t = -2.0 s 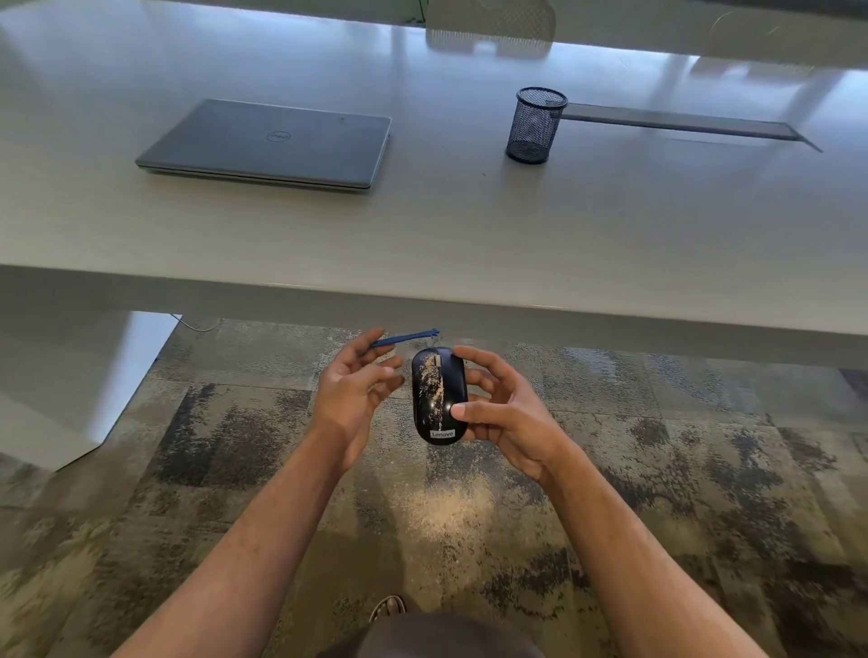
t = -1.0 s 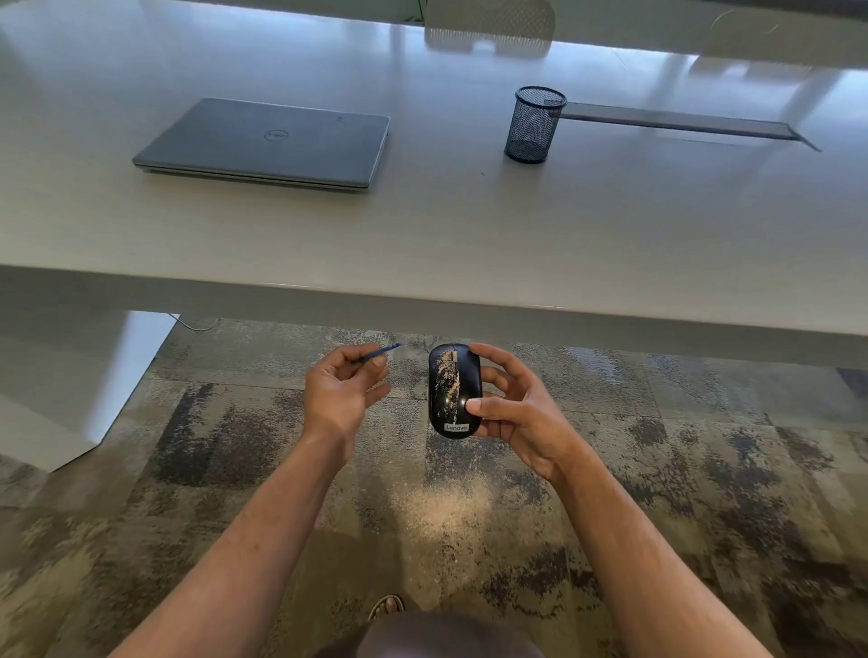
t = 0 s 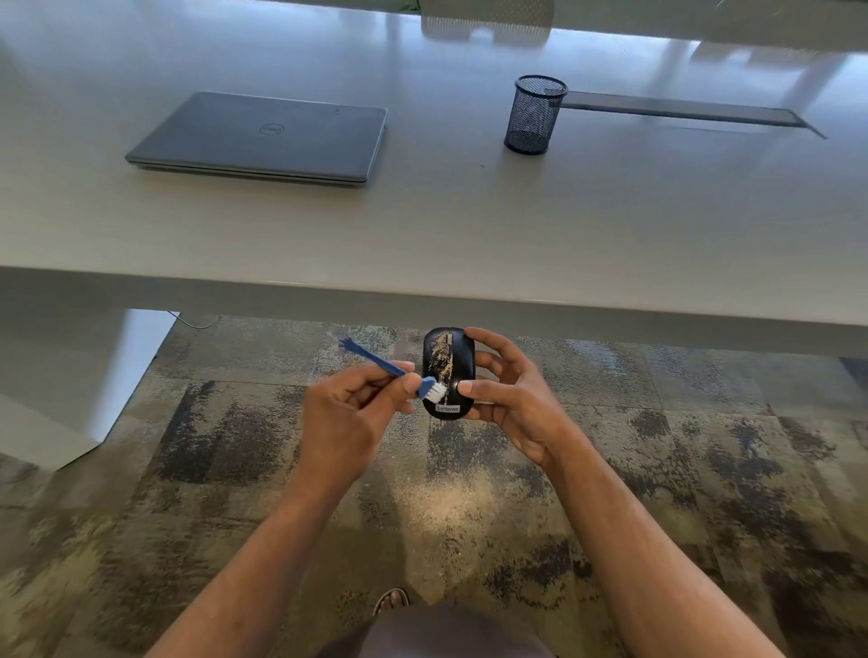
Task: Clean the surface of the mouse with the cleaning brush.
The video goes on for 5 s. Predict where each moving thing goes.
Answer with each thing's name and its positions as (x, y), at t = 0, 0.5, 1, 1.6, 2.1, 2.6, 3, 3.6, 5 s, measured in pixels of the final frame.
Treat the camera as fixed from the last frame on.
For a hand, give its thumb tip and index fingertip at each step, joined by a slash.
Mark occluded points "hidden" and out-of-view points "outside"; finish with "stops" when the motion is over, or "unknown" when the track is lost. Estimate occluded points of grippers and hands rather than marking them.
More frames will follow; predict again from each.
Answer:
black computer mouse: (449, 373) (444, 371) (445, 373) (447, 374) (453, 373) (446, 380) (448, 387) (449, 394) (447, 397)
blue cleaning brush: (392, 369) (387, 389) (401, 410) (402, 407) (378, 392) (415, 387) (391, 368) (384, 353) (412, 352)
left hand: (413, 378)/(410, 363) (409, 395)/(402, 377) (426, 410)/(420, 394) (426, 412)/(418, 389) (402, 399)/(396, 384) (433, 397)/(430, 380) (406, 375)/(408, 364) (400, 358)/(402, 350) (426, 356)/(427, 349)
right hand: (459, 391)/(462, 337) (454, 388)/(456, 337) (456, 390)/(458, 338) (459, 392)/(462, 339) (464, 392)/(467, 339) (457, 396)/(459, 344) (461, 404)/(463, 349) (462, 412)/(464, 356) (458, 416)/(461, 358)

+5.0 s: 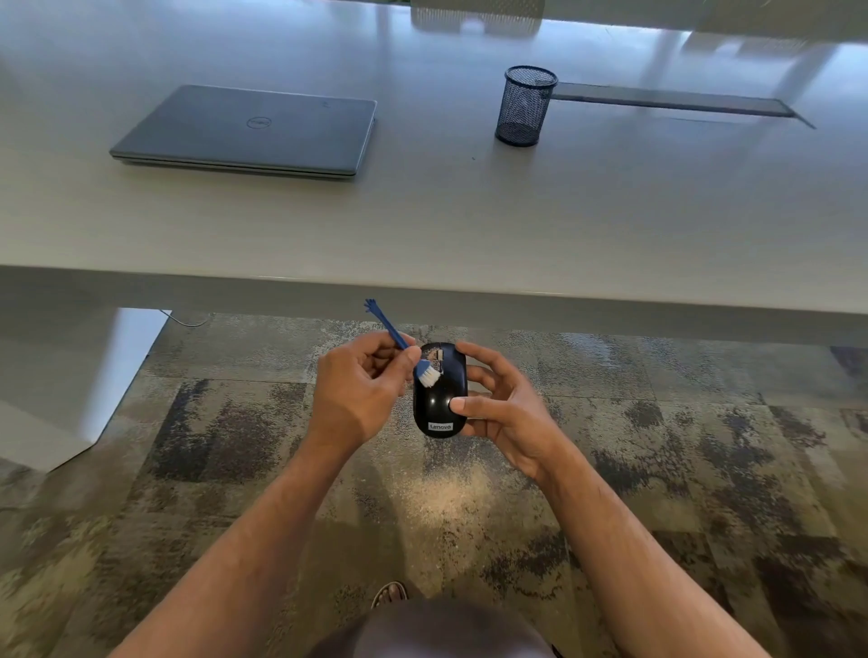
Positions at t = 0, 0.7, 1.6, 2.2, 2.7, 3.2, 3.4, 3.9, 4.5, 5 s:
black computer mouse: (439, 389) (434, 393) (433, 401) (436, 408) (434, 420) (434, 419) (434, 423) (434, 423) (442, 414) (443, 380)
blue cleaning brush: (403, 345) (417, 349) (402, 341) (391, 332) (395, 322) (399, 326) (398, 319) (405, 322) (388, 325) (348, 324)
left hand: (417, 349)/(417, 342) (430, 356)/(432, 349) (413, 347)/(416, 337) (401, 339)/(406, 331) (405, 327)/(408, 319) (407, 333)/(415, 329) (407, 325)/(413, 317) (415, 330)/(421, 321) (397, 329)/(401, 318) (366, 328)/(364, 316)
right hand: (450, 408)/(453, 351) (442, 410)/(446, 352) (442, 421)/(446, 359) (449, 429)/(448, 365) (449, 439)/(444, 373) (451, 437)/(444, 371) (451, 441)/(443, 374) (452, 441)/(446, 370) (459, 433)/(453, 364) (463, 397)/(450, 339)

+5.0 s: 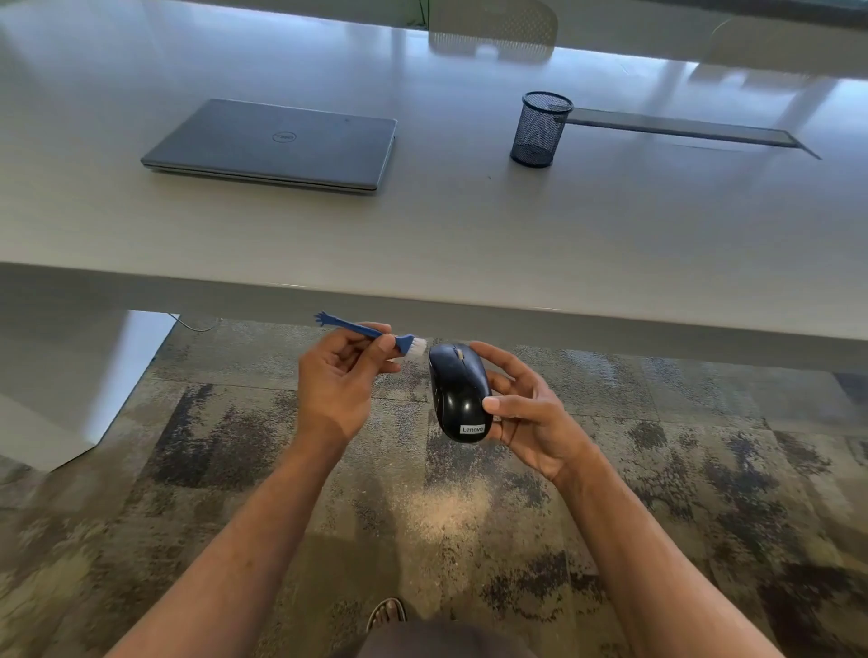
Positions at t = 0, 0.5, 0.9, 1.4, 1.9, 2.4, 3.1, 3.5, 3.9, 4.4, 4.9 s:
black computer mouse: (460, 392) (453, 367) (449, 365) (448, 357) (446, 352) (443, 355) (445, 356) (446, 361) (446, 368) (446, 374) (443, 378)
blue cleaning brush: (372, 334) (371, 332) (344, 321) (371, 349) (361, 331) (348, 320) (356, 324) (341, 315) (343, 310) (369, 306) (370, 309)
left hand: (389, 338)/(387, 327) (391, 340)/(389, 327) (361, 325)/(360, 310) (390, 353)/(390, 336) (379, 335)/(379, 321) (363, 323)/(364, 314) (372, 326)/(374, 319) (357, 316)/(359, 310) (353, 313)/(361, 308) (377, 312)/(388, 307) (376, 314)/(387, 309)
right hand: (480, 409)/(467, 351) (476, 377)/(450, 330) (473, 373)/(443, 328) (473, 361)/(441, 318) (469, 360)/(441, 314) (467, 366)/(440, 318) (470, 367)/(444, 317) (472, 369)/(440, 322) (472, 378)/(436, 326) (474, 382)/(436, 332) (471, 383)/(433, 334)

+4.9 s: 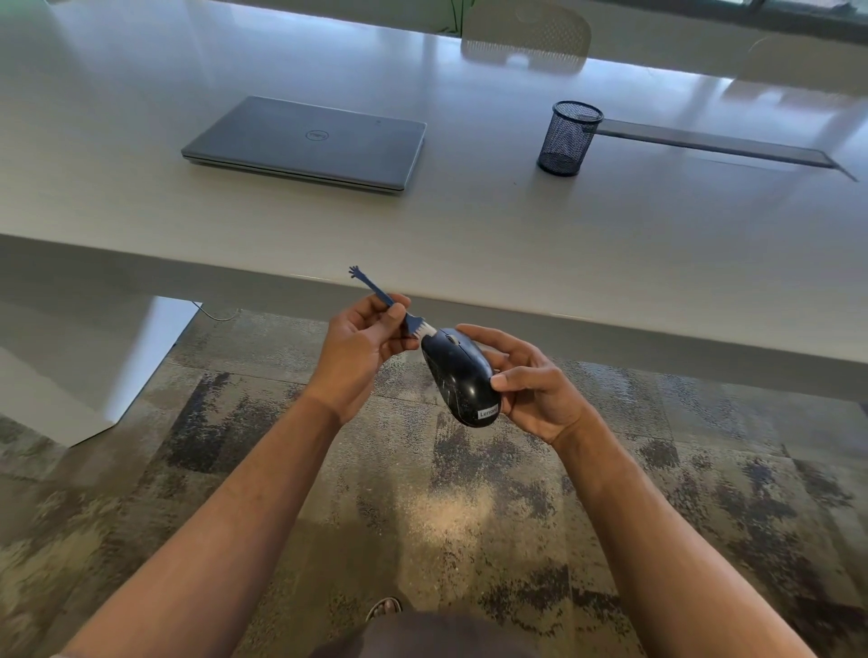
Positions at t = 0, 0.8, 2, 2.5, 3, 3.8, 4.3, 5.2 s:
black computer mouse: (461, 377) (469, 362) (464, 383) (467, 382) (472, 379) stops
blue cleaning brush: (393, 305) (400, 324) (394, 294) (404, 298) (409, 297) (411, 297) stops
left hand: (398, 310)/(410, 306) (413, 329)/(418, 318) (397, 297)/(412, 291) (407, 303)/(420, 298) (412, 302)/(423, 297) (414, 301)/(425, 298) (419, 301)/(430, 300) (424, 306)/(430, 309)
right hand: (488, 384)/(453, 334) (492, 372)/(468, 325) (491, 389)/(454, 340) (493, 389)/(455, 340) (498, 389)/(462, 338) (504, 388)/(471, 336) stops

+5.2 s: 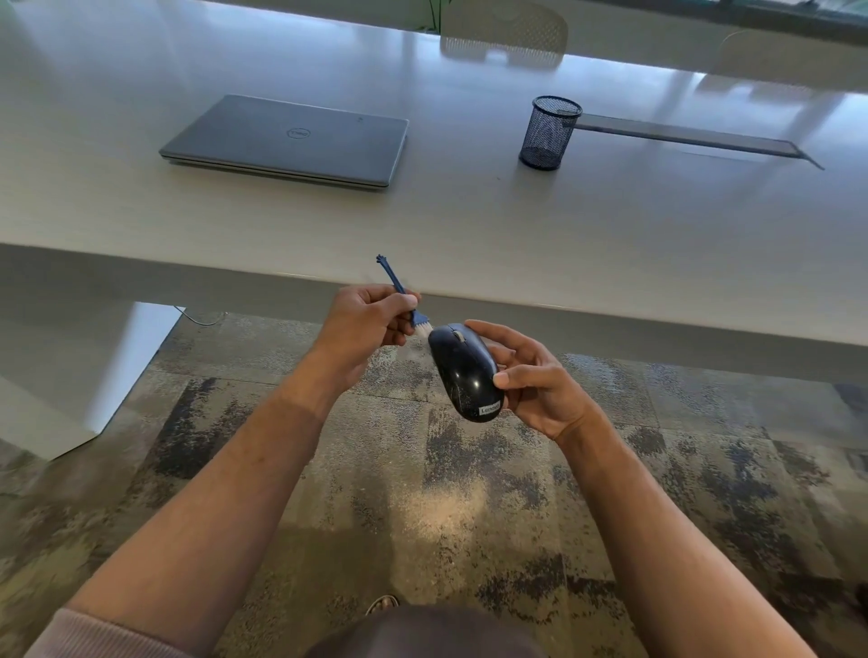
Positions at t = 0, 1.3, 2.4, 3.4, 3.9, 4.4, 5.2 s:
black computer mouse: (467, 372) (477, 360) (484, 347) (475, 345) (477, 345) (477, 349) (482, 344)
blue cleaning brush: (403, 296) (404, 301) (408, 325) (390, 320) (395, 321) (399, 313) (419, 333)
left hand: (412, 300)/(419, 303) (411, 308)/(420, 303) (420, 331)/(421, 320) (405, 324)/(407, 315) (409, 325)/(411, 318) (412, 318)/(414, 307) (433, 342)/(435, 326)
right hand: (492, 382)/(460, 329) (503, 373)/(476, 323) (508, 357)/(483, 313) stops

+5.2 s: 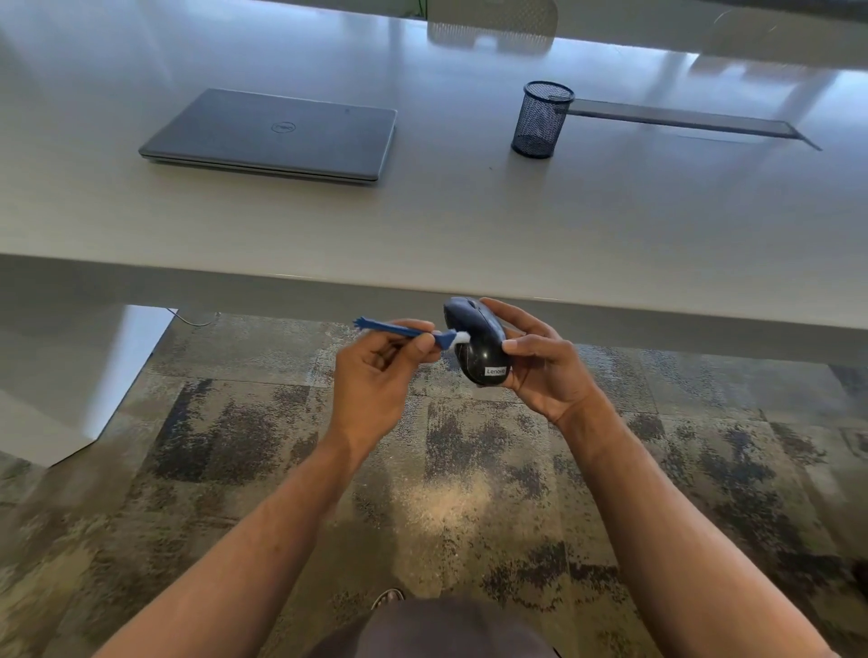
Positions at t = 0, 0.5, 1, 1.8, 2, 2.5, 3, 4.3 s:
black computer mouse: (479, 341) (476, 339) (480, 337) (478, 338) (479, 337) (475, 343) (473, 350) (456, 352)
blue cleaning brush: (414, 332) (397, 323) (412, 328) (410, 293) (428, 320) (407, 320) (414, 307) (467, 372)
left hand: (429, 342)/(430, 325) (414, 327)/(413, 312) (425, 335)/(423, 318) (425, 298)/(427, 287) (443, 328)/(447, 315) (421, 325)/(427, 312) (427, 313)/(430, 304) (471, 389)/(471, 385)
right hand: (500, 351)/(477, 308) (497, 348)/(478, 305) (500, 346)/(482, 304) (498, 347)/(482, 304) (500, 346)/(483, 303) (497, 353)/(478, 308) (496, 361)/(476, 315) (475, 369)/(463, 319)

